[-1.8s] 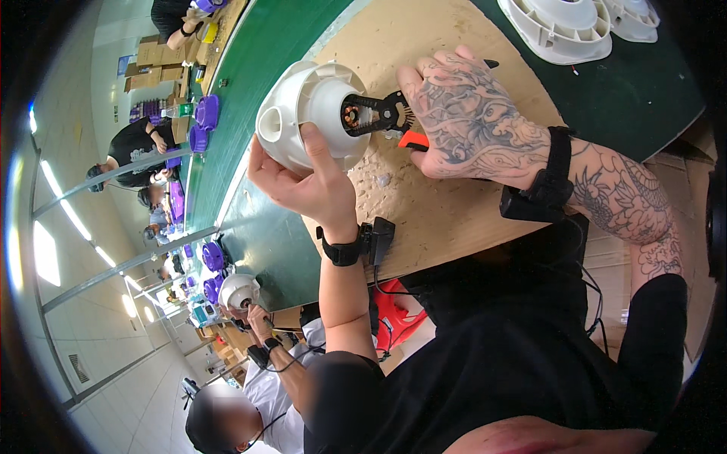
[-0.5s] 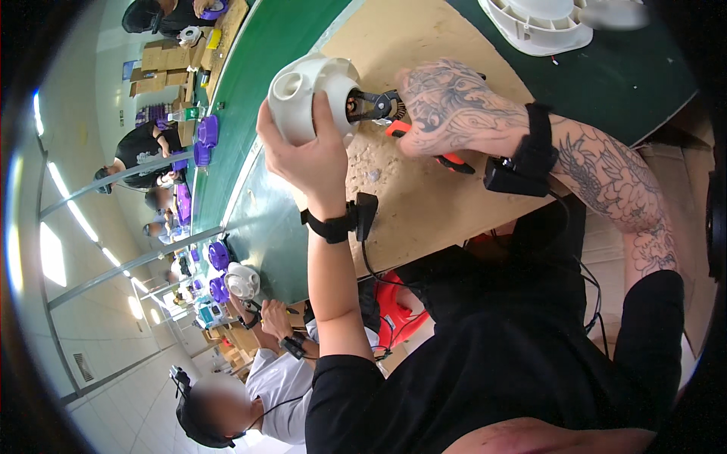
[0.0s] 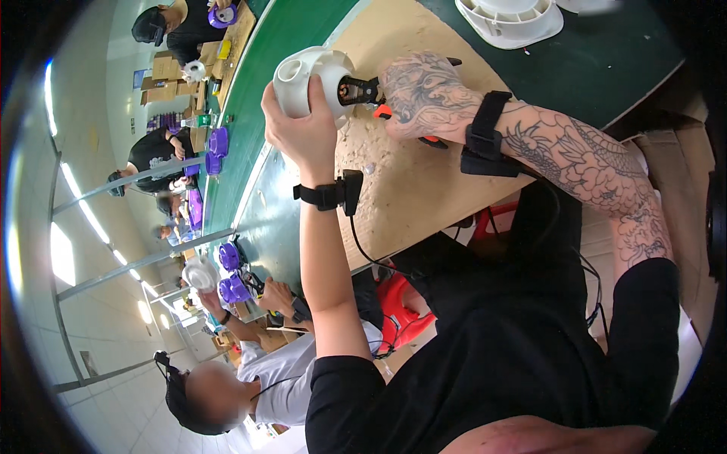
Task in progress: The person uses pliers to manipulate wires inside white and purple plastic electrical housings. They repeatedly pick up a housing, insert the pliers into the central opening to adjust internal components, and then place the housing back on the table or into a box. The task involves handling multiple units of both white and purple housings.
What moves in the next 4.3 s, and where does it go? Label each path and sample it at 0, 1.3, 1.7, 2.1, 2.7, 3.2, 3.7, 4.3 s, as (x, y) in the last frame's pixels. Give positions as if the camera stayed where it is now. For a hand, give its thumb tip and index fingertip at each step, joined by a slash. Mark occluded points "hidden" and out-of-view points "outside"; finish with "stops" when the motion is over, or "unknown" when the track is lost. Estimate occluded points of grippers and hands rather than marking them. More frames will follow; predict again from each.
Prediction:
orange-handled pliers: (375, 93) (364, 68) (365, 61) (405, 78) (384, 102) (369, 64) (377, 71) (370, 71)
white plastic housing: (314, 85) (320, 45) (321, 43) (299, 72) (346, 137) stops
small copper-wound motor stator: (344, 90) (341, 51) (348, 36) (365, 45) (377, 74) (299, 54) (253, 48) (253, 48)
left hand: (317, 77)/(281, 80) (330, 20)/(284, 36) (326, 15)/(287, 36) (255, 61)/(275, 66) (332, 131)/(318, 103) (299, 99)/(291, 97) (270, 52)/(253, 63) (360, 190)/(328, 113)
right hand: (391, 118)/(399, 95) (367, 96)/(395, 82) (376, 92)/(389, 84) (420, 108)/(440, 100) (420, 123)/(406, 119) (389, 60)/(390, 89) (401, 69)/(396, 101) (392, 66)/(391, 97)

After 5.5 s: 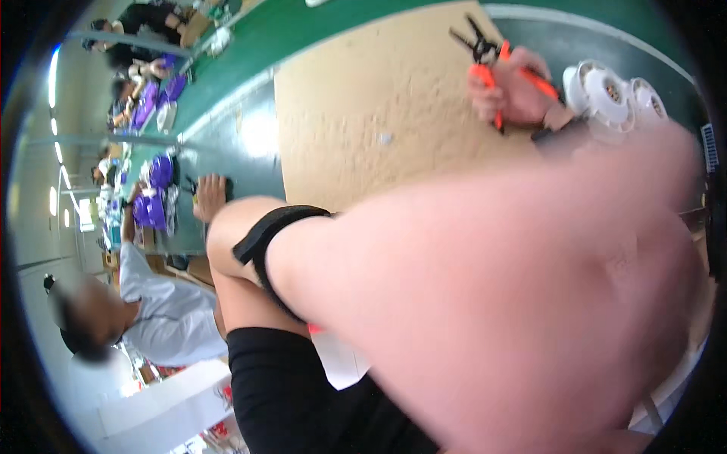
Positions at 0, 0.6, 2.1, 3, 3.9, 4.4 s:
orange-handled pliers: (488, 56) (622, 134) (530, 336) (566, 335) (481, 21) (488, 28)
purple plastic housing: hidden hidden (543, 334) (563, 322) (410, 45) (395, 27)
left hand: (532, 193)/(558, 197) (415, 261)/(436, 263) (381, 65)/(387, 69) (416, 79)/(418, 87) (383, 43)/(390, 36) (376, 49)/(361, 31)
right hand: (488, 56)/(490, 57) (614, 127)/(592, 137) (525, 330)/(532, 339) (589, 331)/(579, 328) (498, 30)/(455, 26) (510, 38)/(466, 40)

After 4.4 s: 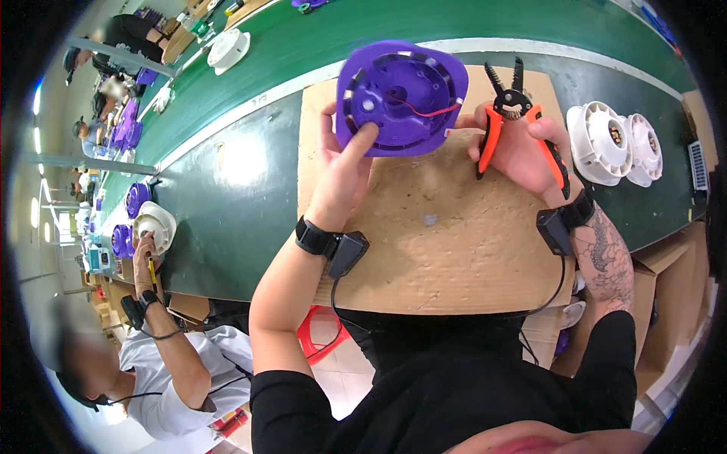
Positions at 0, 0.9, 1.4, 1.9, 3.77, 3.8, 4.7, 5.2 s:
orange-handled pliers: (512, 108) (515, 111) (508, 133) (482, 149) (479, 160) (479, 159) (478, 157) (498, 150)
purple plastic housing: (400, 99) (440, 155) (386, 115) (406, 136) (416, 139) (416, 138) (431, 93) (458, 89)
left hand: (375, 126)/(354, 97) (398, 135)/(411, 122) (354, 117)/(343, 103) (401, 110)/(379, 85) (434, 111)/(402, 100) (433, 111)/(401, 100) (438, 90)/(408, 50) (458, 96)/(447, 51)
right hand: (537, 126)/(483, 119) (518, 122)/(478, 121) (500, 173)/(493, 133) (495, 171)/(496, 124) (498, 180)/(495, 146) (498, 180)/(495, 146) (490, 201)/(487, 171) (504, 188)/(498, 178)

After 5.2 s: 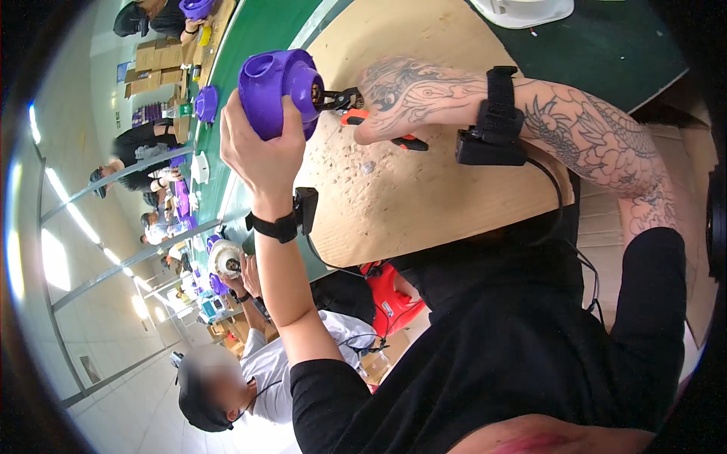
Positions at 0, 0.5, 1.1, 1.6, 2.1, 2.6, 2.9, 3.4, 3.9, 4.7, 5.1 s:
orange-handled pliers: (352, 102) (341, 85) (338, 88) (346, 86) (285, 127) (284, 129) (285, 128) (282, 138) (291, 139) (309, 127) (272, 135)
purple plastic housing: (279, 94) (300, 140) (312, 144) (307, 135) (312, 141) (300, 144) (299, 145) (292, 153) (289, 159) (302, 155) (288, 154)
left hand: (285, 97)/(245, 87) (252, 141)/(269, 129) (269, 156)/(283, 139) (263, 141)/(275, 128) (272, 146)/(285, 137) (266, 149)/(275, 139) (266, 150)/(274, 140) (260, 159)/(266, 150) (265, 164)/(263, 155) (267, 161)/(276, 147) (254, 160)/(259, 149)
right hand: (368, 135)/(388, 117) (318, 109)/(326, 110) (356, 131)/(343, 114) (356, 116)/(346, 98) (294, 112)/(263, 106) (309, 114)/(255, 106) (307, 110)/(258, 104) (313, 126)/(270, 113) (316, 131)/(276, 114) (343, 126)/(289, 109) (303, 140)/(260, 113)

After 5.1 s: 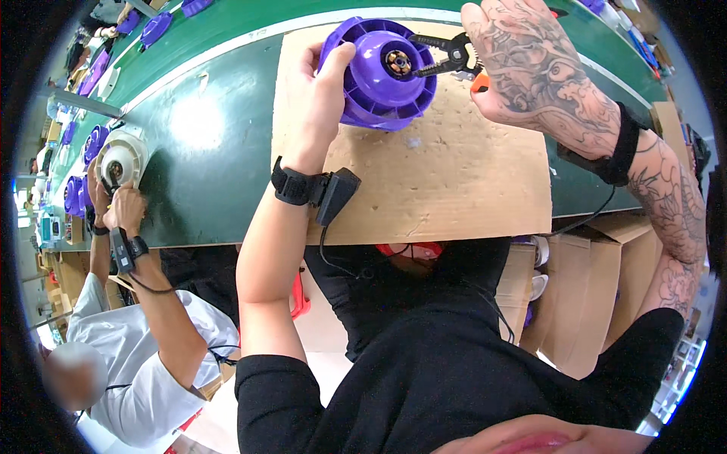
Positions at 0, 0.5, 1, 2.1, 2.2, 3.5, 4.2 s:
orange-handled pliers: (463, 54) (450, 64) hidden hidden hidden hidden (447, 67)
purple plastic housing: (378, 74) (391, 74) (391, 72) (401, 67) (400, 67) (430, 70) (399, 69)
left hand: (344, 44)/(347, 43) (360, 49)/(351, 49) (362, 50)/(354, 49) (374, 55)/(352, 49) (376, 55)/(351, 49) (398, 59)/(359, 42) (370, 50)/(356, 47)
right hand: (490, 85)/(499, 43) (475, 93)/(478, 44) unknown

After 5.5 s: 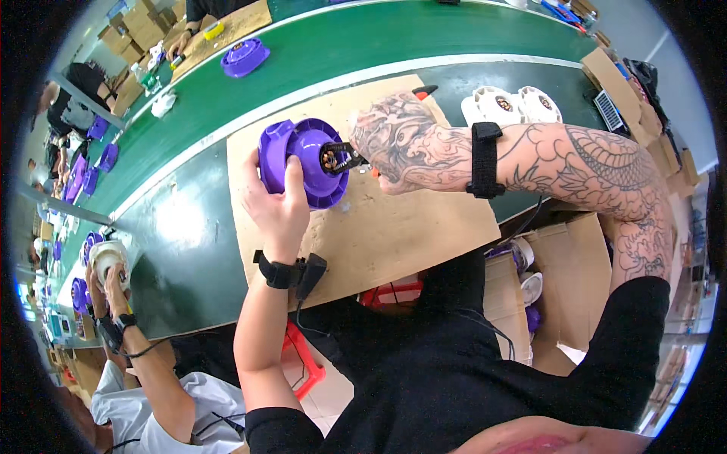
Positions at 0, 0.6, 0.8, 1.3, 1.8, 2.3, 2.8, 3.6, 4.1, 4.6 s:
orange-handled pliers: (357, 154) (369, 156) (394, 163) (474, 87) (465, 136) (405, 141) (406, 141) (419, 109) (414, 134) (417, 135)
purple plastic housing: (303, 163) (300, 160) (270, 172) (346, 128) (444, 75) (462, 78) stops
purple plastic housing: (245, 57) (245, 57) (245, 57) (245, 57) (245, 57) (207, 73) (204, 81) (377, 102) (321, 113) (325, 112)
left hand: (292, 157)/(272, 147) (271, 150)/(263, 145) (233, 162)/(250, 154) (295, 100)/(313, 103) (429, 58)/(418, 74) (235, 77)/(219, 75) (206, 95)/(186, 100) (321, 113)/(315, 117) (274, 117)/(262, 112) (275, 113)/(260, 106)
right hand: (390, 171)/(383, 154) (392, 162)/(381, 124) (386, 192)/(400, 190) (506, 109)/(463, 112) (497, 170)/(454, 166) (431, 150)/(413, 167) (427, 146)/(409, 169) (420, 120)/(408, 126) (417, 171)/(397, 138) (427, 156)/(411, 141)

